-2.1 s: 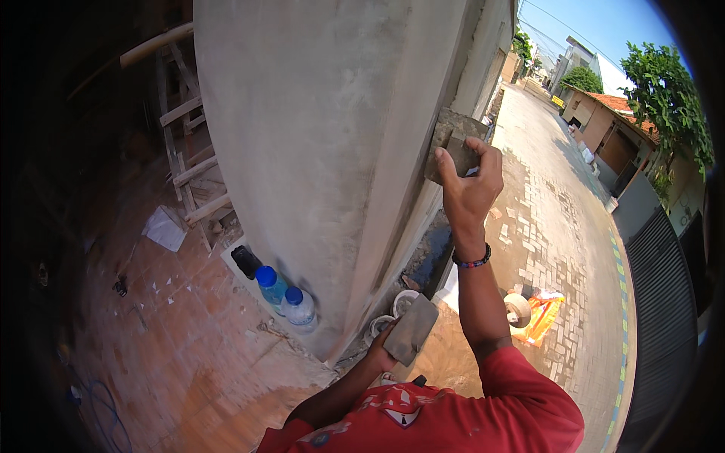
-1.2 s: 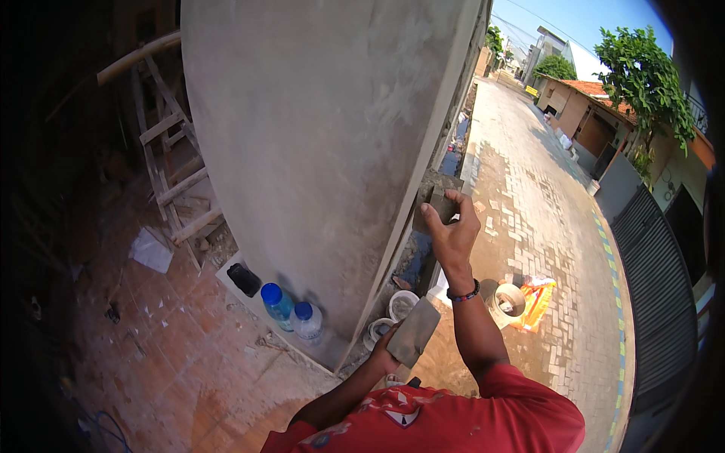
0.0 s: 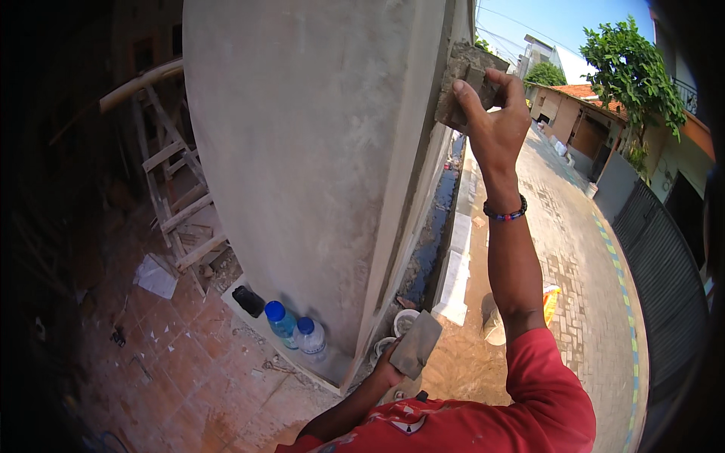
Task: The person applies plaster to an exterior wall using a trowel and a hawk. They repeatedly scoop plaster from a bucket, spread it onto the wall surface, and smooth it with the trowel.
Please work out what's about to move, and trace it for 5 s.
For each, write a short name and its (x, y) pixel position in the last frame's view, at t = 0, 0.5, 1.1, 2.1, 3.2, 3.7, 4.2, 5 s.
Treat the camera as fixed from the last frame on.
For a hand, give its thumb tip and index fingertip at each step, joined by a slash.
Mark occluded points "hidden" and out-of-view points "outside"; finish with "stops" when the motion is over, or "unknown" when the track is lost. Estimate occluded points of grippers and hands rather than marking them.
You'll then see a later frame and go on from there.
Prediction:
small cement-covered float with block handle: (470, 87) (449, 113) (472, 153) (430, 206) (425, 196) (444, 216) (430, 225) (433, 192)
flat rectangular steel plastering trowel: (416, 344) (417, 345) (410, 346) (413, 338) (421, 337) (419, 341) (409, 353) (404, 354)
left hand: (401, 339)/(413, 338) (402, 340)/(414, 336) (396, 343)/(408, 341) (399, 338)/(410, 333) (405, 339)/(413, 333) (404, 340)/(413, 335) (393, 347)/(408, 346) (388, 348)/(401, 346)
right hand: (460, 87)/(486, 77) (439, 113)/(463, 105) (478, 155)/(479, 138) (439, 200)/(434, 186) (435, 200)/(438, 187) (454, 214)/(458, 209) (427, 231)/(444, 225) (419, 199)/(439, 197)

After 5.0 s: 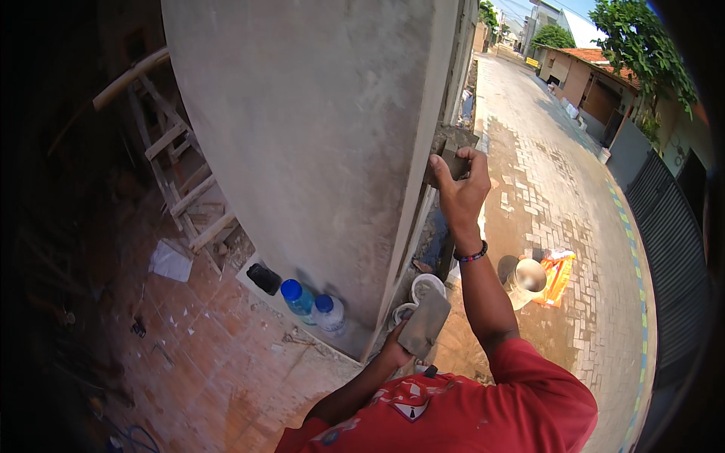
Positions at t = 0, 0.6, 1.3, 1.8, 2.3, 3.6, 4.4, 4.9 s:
small cement-covered float with block handle: (451, 155) (462, 112) (477, 31) (482, 134) outside (487, 59) (495, 19) (470, 89)
flat rectangular steel plastering trowel: (424, 324) (430, 320) (431, 320) (425, 318) (430, 310) (441, 295) (438, 306) (446, 310)
left hand: (407, 318)/(420, 315) (413, 315)/(425, 310) (414, 315)/(426, 311) (411, 313)/(422, 311) (414, 306)/(428, 304) (429, 288)/(441, 283) (424, 302)/(436, 299) (430, 306)/(442, 303)
right hand: (436, 164)/(457, 161) (448, 117)/(472, 113) (463, 24)/(491, 24) (490, 124)/(493, 115) outside (493, 49)/(488, 45) (503, 8)/(509, 10) (456, 80)/(485, 77)

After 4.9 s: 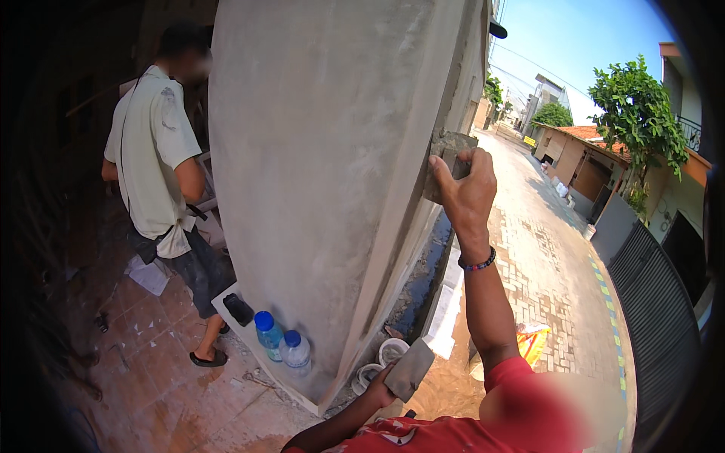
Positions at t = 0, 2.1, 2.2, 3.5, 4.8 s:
small cement-covered float with block handle: (451, 165) (476, 87) (473, 84) (469, 174) (480, 118)
right hand: (440, 156)/(466, 155) (484, 85)/(483, 84) (482, 78)/(482, 77) (479, 164)/(486, 167) (491, 107)/(491, 103)

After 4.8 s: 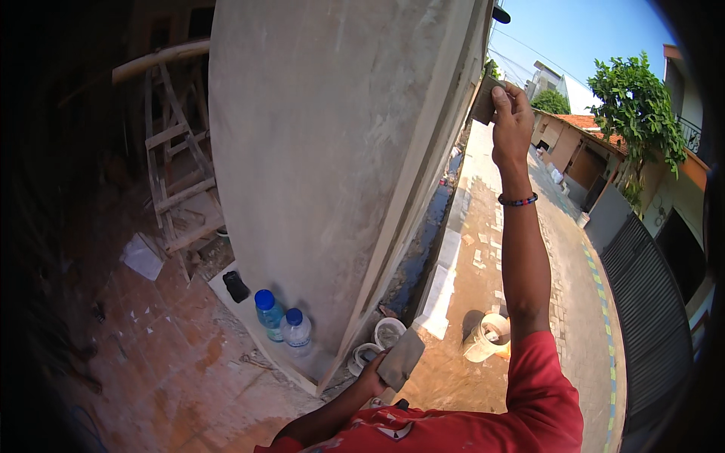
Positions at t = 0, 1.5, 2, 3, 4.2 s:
small cement-covered float with block handle: (485, 99) (400, 230) (452, 214) (441, 168) (415, 236)
left hand: (388, 350)/(401, 351) (379, 346)/(389, 345) (389, 346)/(400, 344) (386, 357)/(397, 356) (377, 361)/(389, 360)
right hand: (497, 89)/(496, 85) (405, 242)/(410, 226) (459, 210)/(463, 205) (428, 172)/(449, 166) (407, 247)/(424, 239)

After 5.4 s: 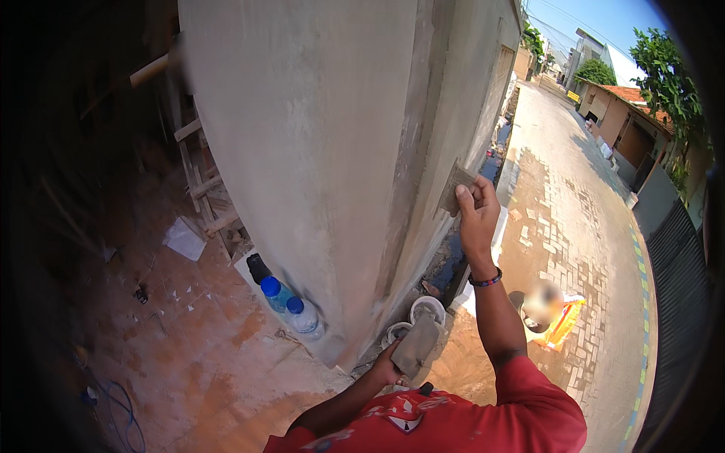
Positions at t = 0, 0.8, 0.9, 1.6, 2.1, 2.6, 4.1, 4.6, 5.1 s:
small cement-covered float with block handle: (455, 188) (460, 215) (448, 208) (437, 226) (437, 247) (452, 154) (446, 183) (441, 155) (497, 118)
flat rectangular steel plastering trowel: (415, 345) (414, 354) (417, 354) (409, 360) (409, 359) (418, 353) (432, 349) stops
left hand: (401, 339)/(414, 338) (402, 342)/(415, 344) (402, 344)/(415, 344) (394, 350)/(407, 349) (397, 350)/(410, 349) (405, 346)/(415, 343) (420, 341)/(431, 336) stops
right hand: (461, 188)/(466, 176) (460, 218)/(471, 216) (447, 217)/(465, 211) (419, 232)/(446, 228) (433, 248)/(449, 239) (449, 166)/(460, 148) (466, 210)/(456, 188) (452, 171)/(450, 164) (503, 118)/(512, 106)

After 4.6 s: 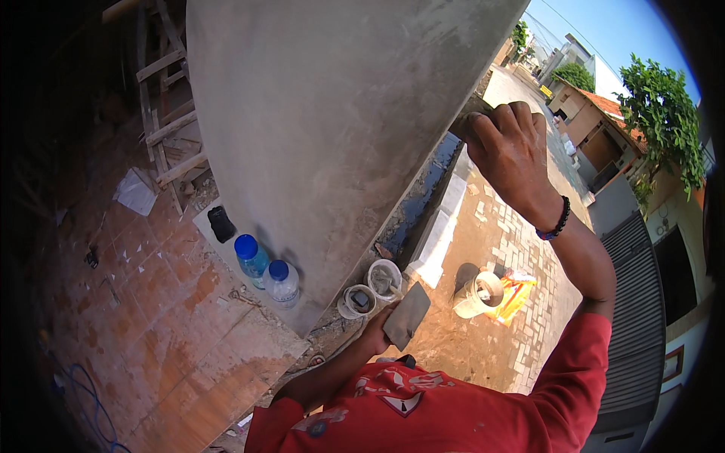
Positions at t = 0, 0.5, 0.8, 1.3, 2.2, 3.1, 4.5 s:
small cement-covered float with block handle: (471, 119) (537, 100) (461, 139) (449, 108) (501, 37) (523, 49) (448, 153)
flat rectangular steel plastering trowel: (406, 316) (407, 313) (393, 313) (384, 304) (389, 292) (390, 294) (389, 324)
left hand: (393, 307)/(403, 303) (393, 306)/(403, 300) (381, 304)/(392, 304) (372, 298)/(383, 296) (376, 287)/(387, 286) (376, 289)/(388, 288) (377, 314)/(389, 317)
right hand: (478, 137)/(480, 130) (544, 102)/(552, 94) (463, 136)/(474, 132) (459, 115)/(470, 112) (505, 31)/(518, 33) (532, 39)/(530, 44) (428, 160)/(453, 160)

